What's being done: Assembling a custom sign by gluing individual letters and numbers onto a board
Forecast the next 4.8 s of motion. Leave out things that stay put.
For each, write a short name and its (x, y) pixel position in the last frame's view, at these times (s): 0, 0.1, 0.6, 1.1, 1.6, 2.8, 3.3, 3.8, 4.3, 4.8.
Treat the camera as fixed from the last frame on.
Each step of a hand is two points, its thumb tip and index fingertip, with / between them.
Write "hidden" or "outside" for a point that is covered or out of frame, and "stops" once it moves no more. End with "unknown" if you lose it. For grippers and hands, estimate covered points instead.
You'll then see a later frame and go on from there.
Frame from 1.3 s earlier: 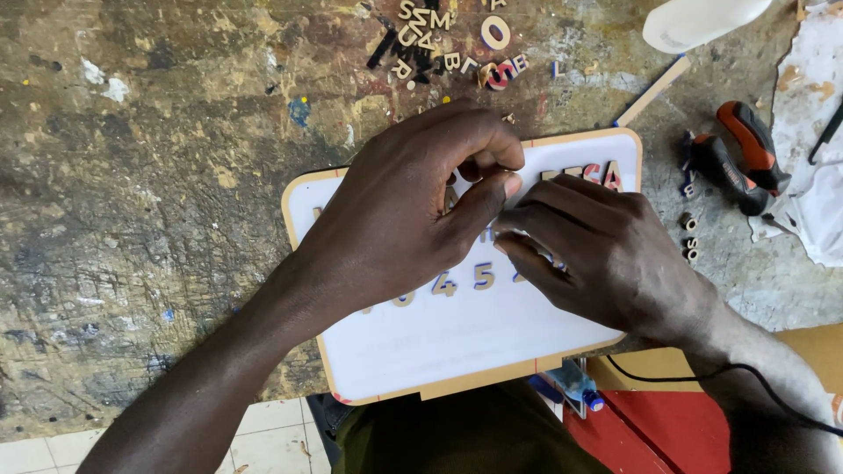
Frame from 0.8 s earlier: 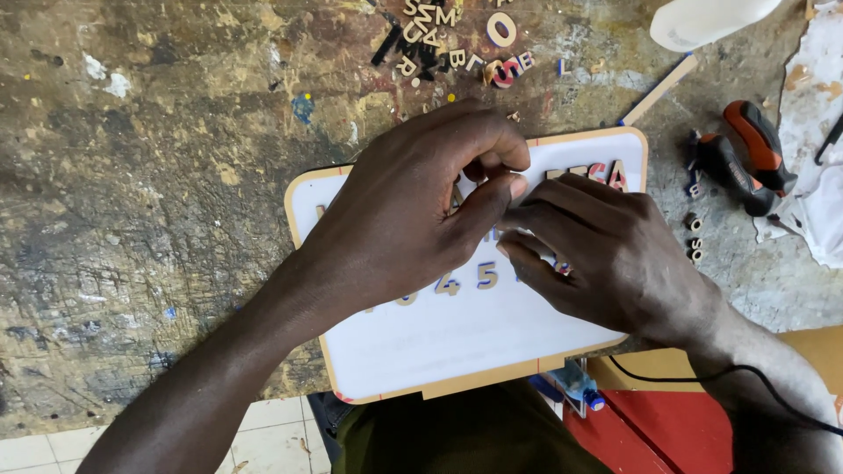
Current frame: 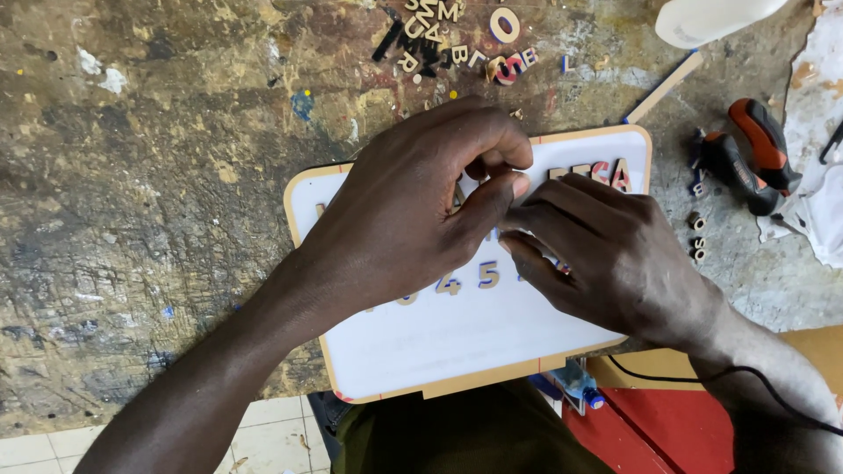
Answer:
left hand: (512, 182)/(511, 180) (512, 183)/(512, 178) (509, 182)/(510, 180) (508, 183)/(508, 182) (511, 181)/(509, 179) (526, 187)/(526, 184) (447, 75)/(456, 77) (471, 92)/(479, 97) (431, 69)/(455, 25) (467, 86)/(518, 50)
right hand: (509, 236)/(506, 222) (508, 238)/(509, 223) (508, 237)/(507, 223) (518, 237)/(502, 217) (524, 247)/(506, 234) (550, 233)/(548, 228) (639, 107)/(629, 115) (695, 89)/(680, 94) (573, 150)/(577, 65) (628, 130)/(632, 41)

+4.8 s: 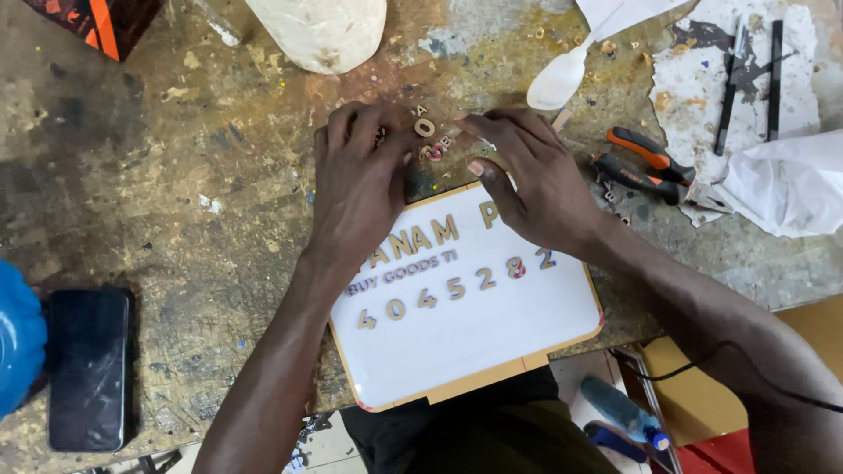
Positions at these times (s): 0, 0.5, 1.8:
left hand: (399, 166)/(421, 140) (449, 187)/(450, 174) (452, 197)/(459, 192)
right hand: (478, 166)/(465, 121) (461, 186)/(456, 177) (468, 188)/(460, 179)

